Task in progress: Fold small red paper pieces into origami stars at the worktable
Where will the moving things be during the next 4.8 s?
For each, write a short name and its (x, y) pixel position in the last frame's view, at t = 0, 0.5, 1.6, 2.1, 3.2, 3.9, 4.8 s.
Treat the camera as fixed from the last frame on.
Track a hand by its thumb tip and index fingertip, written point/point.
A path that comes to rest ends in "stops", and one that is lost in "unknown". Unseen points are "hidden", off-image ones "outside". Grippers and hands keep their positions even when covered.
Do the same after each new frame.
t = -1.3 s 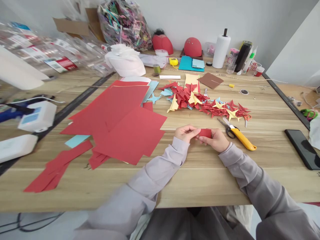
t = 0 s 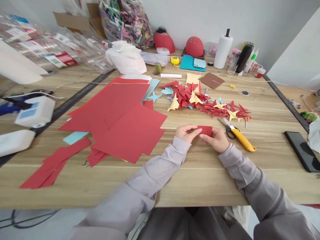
small folded red paper: (205, 131) (201, 131) (200, 132) (200, 133) (200, 137) stops
left hand: (205, 130)/(201, 129) (201, 127)/(198, 124) (200, 126)/(198, 125) (201, 127)/(199, 127) (199, 131)/(200, 128) (198, 128)/(199, 124) (201, 128)/(201, 129)
right hand: (200, 136)/(199, 132) (202, 133)/(203, 130) (200, 135)/(199, 131) (199, 136)/(201, 138) stops

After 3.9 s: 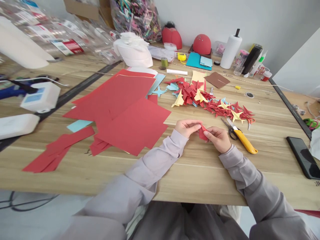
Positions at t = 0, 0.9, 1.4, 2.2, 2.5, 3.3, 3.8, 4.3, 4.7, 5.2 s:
left hand: (202, 126)/(202, 122) (205, 126)/(204, 128) (201, 121)/(204, 129) (206, 128)/(203, 128) (205, 128)/(203, 129) (205, 126)/(202, 131) (209, 131)/(204, 129) (206, 131)/(205, 123) (203, 125)/(204, 121) (206, 129)/(203, 121)
right hand: (204, 133)/(203, 134) (203, 134)/(202, 135) (203, 133)/(202, 136) (204, 133)/(203, 135) (204, 132)/(204, 136) (203, 135)/(204, 138) (203, 134)/(205, 138) (202, 134)/(204, 138) (203, 134)/(205, 138) (209, 128)/(208, 130)

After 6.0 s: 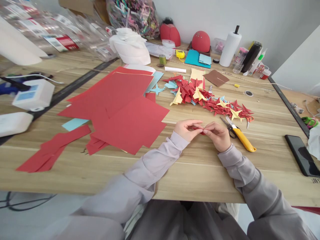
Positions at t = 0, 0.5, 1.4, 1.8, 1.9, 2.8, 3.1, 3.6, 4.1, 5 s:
small folded red paper: (203, 132) (204, 129) (203, 131) (203, 129) (203, 129) (206, 130) (205, 134) (207, 132) (208, 130) (211, 128)
right hand: (204, 131)/(204, 133) (207, 128)/(207, 128) (205, 129)/(206, 130) (204, 130)/(205, 129) (204, 130)/(204, 130) (206, 127)/(207, 127) (205, 130)/(206, 134) (208, 126)/(210, 130) (210, 124)/(212, 128) (203, 130)/(207, 132)

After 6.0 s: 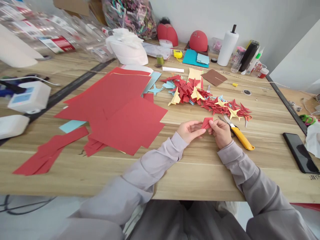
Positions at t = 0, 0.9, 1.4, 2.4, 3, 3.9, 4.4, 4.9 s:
small folded red paper: (207, 123) (203, 129) (203, 130) (201, 131) (201, 131) (201, 135) (202, 136) (204, 135)
right hand: (210, 121)/(211, 128) (204, 129)/(204, 124) (204, 129)/(204, 124) (204, 129)/(204, 127) (203, 128)/(204, 129) (202, 130)/(203, 132) (204, 130)/(204, 133) (206, 129)/(208, 131)

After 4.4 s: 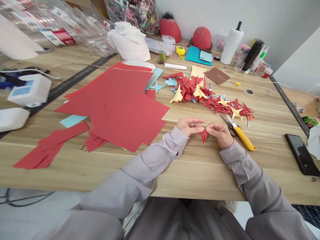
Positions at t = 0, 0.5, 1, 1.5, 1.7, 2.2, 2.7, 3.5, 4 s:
small folded red paper: (204, 135) (206, 134) (207, 131) (207, 129) (207, 130) (203, 127) stops
left hand: (204, 130)/(204, 122) (203, 128)/(204, 120) (203, 125)/(204, 114) (206, 135)/(205, 128) (207, 137)/(204, 131) (208, 133)/(199, 133) (206, 129)/(204, 125) (206, 127)/(203, 124) (204, 126)/(203, 122)
right hand: (206, 129)/(206, 131) (209, 127)/(210, 130) (211, 125)/(211, 127) (211, 124)/(210, 126) (209, 125)/(208, 126) (206, 127)/(206, 128) (206, 128)/(211, 123) (205, 129)/(206, 124) (206, 127)/(206, 122)

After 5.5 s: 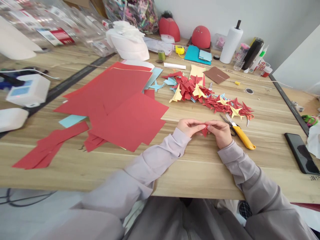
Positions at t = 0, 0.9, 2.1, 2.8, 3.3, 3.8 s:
right hand: (206, 126)/(206, 123) (209, 124)/(207, 128) (210, 123)/(209, 129) (206, 125)/(206, 130) (209, 123)/(210, 129) (208, 123)/(209, 127)

